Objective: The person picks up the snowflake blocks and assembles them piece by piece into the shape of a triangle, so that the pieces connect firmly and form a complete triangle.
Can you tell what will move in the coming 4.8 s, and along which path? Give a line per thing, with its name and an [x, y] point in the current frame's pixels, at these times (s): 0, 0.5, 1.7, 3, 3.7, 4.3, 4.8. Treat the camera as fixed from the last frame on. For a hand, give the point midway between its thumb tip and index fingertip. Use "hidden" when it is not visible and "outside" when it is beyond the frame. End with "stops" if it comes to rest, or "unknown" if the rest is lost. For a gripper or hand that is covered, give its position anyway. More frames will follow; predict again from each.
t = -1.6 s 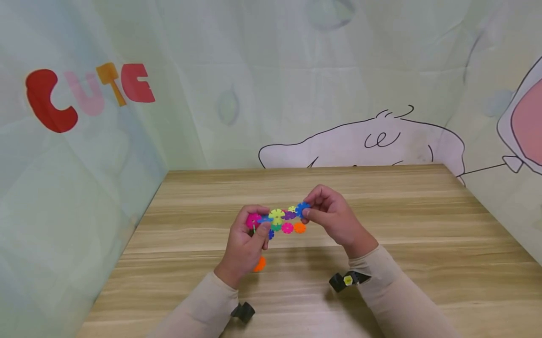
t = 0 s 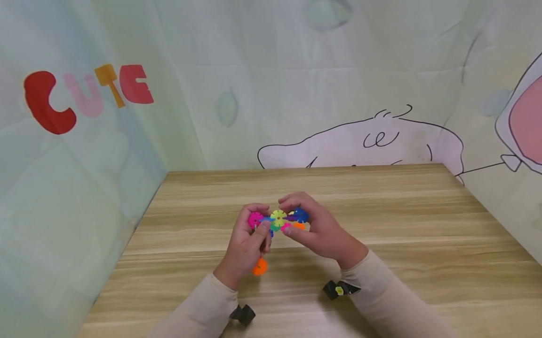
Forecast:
multicolored snowflake block assembly: [269, 223] [270, 223] [266, 235] [264, 246] stops
light blue snowflake block: [302, 216] [303, 220] hidden [299, 251] stops
dark blue snowflake block: [268, 235] [268, 235] [268, 235] [268, 235] [296, 240] [301, 240] [288, 213]
left hand: [259, 213] [257, 210] [244, 206] [250, 206] [248, 206] [248, 206] [253, 208]
right hand: [273, 217] [272, 223] [273, 229] [265, 221] [286, 238] [292, 240] [278, 209]

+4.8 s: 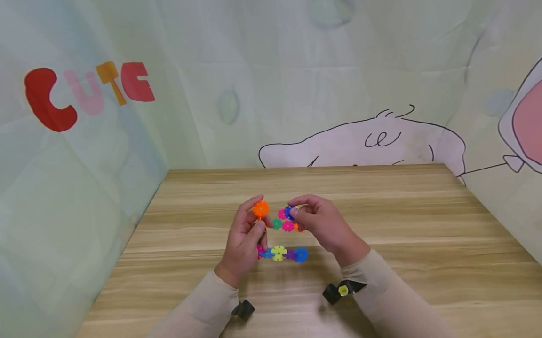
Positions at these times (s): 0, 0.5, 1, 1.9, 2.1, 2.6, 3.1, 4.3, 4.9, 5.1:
light blue snowflake block: [301, 254] [303, 259] [304, 266] [304, 256] [304, 256] [303, 254] [303, 254] [303, 264] [300, 253] [302, 254]
dark blue snowflake block: [290, 212] [282, 212] [281, 217] [275, 211] [275, 210] [273, 210] [273, 209] [276, 214] [270, 219] [270, 218]
orange snowflake block: [297, 227] hidden hidden [300, 227] [302, 232] [307, 236] [290, 210] [288, 214] [281, 218] [281, 216]
right hand: [279, 208] [274, 211] [271, 215] [289, 227] [292, 234] [296, 236] [280, 209] [277, 212] [272, 216] [275, 210]

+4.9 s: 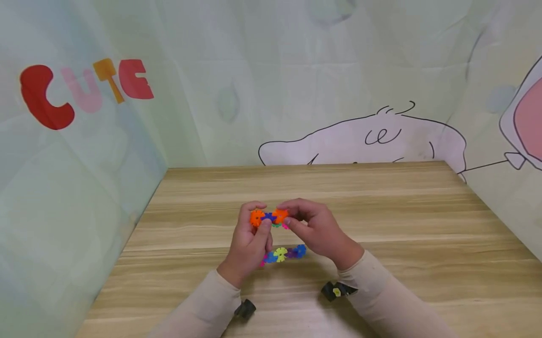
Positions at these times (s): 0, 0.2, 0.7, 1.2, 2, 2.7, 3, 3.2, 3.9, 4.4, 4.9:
pink snowflake block: [287, 225] [287, 225] [287, 225] [293, 234] [296, 238] [291, 214] [291, 214] [293, 216] [290, 214] stops
right hand: [271, 214] [274, 209] [281, 225] [284, 234] [288, 235] [281, 213] [280, 212] [278, 214] [277, 212] [283, 210] [288, 218]

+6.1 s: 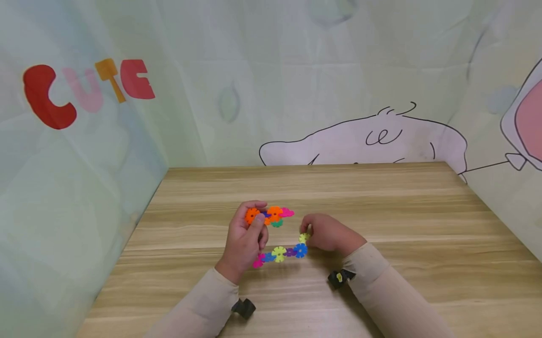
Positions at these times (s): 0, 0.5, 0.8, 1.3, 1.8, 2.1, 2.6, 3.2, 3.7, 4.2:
yellow snowflake block: [303, 238] [299, 213] [299, 209] [299, 211] [296, 213] stops
green snowflake block: [277, 223] [277, 223] [277, 223] [277, 223] [277, 223] [277, 223] [277, 223] [288, 226] [296, 231] [300, 237]
right hand: [295, 238] [287, 211] [290, 205] [288, 207] [285, 208] [287, 201] [273, 217] [280, 224] [286, 231] [293, 237]

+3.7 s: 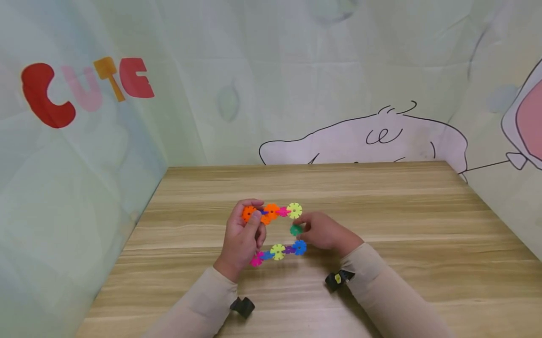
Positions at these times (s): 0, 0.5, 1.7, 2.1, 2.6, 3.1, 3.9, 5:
green snowflake block: [296, 230] [300, 237] [305, 203] [303, 204] [304, 207] [305, 205] [304, 203] [301, 203]
right hand: [286, 230] [293, 236] [294, 203] [294, 204] [292, 206] [294, 205] [292, 204] [280, 210]

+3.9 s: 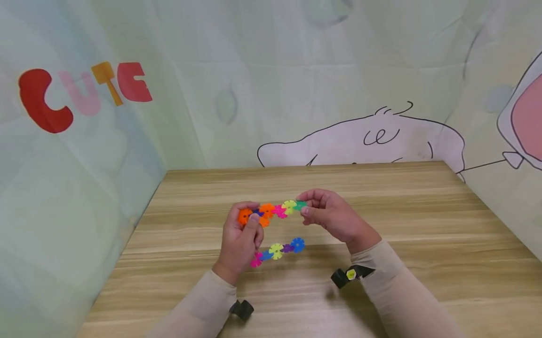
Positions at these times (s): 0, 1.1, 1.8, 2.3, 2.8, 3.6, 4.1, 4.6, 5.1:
multicolored snowflake block assembly: [267, 232] [265, 230] [264, 230] [264, 229] [263, 229] [264, 230] [265, 232] [260, 225] [259, 224]
light blue snowflake block: [297, 244] [297, 241] [296, 240] [295, 239] [294, 239] [294, 240] [295, 244] [291, 235] [290, 233]
dark blue snowflake block: [257, 213] [253, 210] [253, 210] [252, 210] [250, 210] [251, 211] [253, 213] [246, 207] [245, 206]
orange snowflake block: [267, 210] [263, 208] [263, 207] [262, 208] [260, 207] [261, 208] [263, 212] [256, 205] [255, 203]
pink snowflake block: [279, 208] [274, 207] [274, 207] [273, 207] [271, 206] [272, 208] [274, 213] [267, 204] [266, 202]
yellow snowflake block: [289, 207] [285, 205] [284, 204] [283, 205] [282, 205] [283, 206] [284, 209] [277, 201] [276, 199]
green snowflake block: [301, 205] [298, 204] [296, 203] [295, 203] [295, 203] [295, 205] [296, 206] [288, 200] [286, 198]
pink snowflake block: [282, 214] [282, 214] [297, 228] [301, 237] [302, 228] [306, 201] [306, 201] [298, 198] [296, 195]
left hand: [250, 208] [244, 204] [242, 204] [241, 204] [241, 203] [241, 204] [244, 206] [237, 202] [233, 200]
right hand: [289, 205] [279, 212] [286, 218] [292, 236] [291, 229] [293, 199] [292, 200] [291, 198] [270, 221]

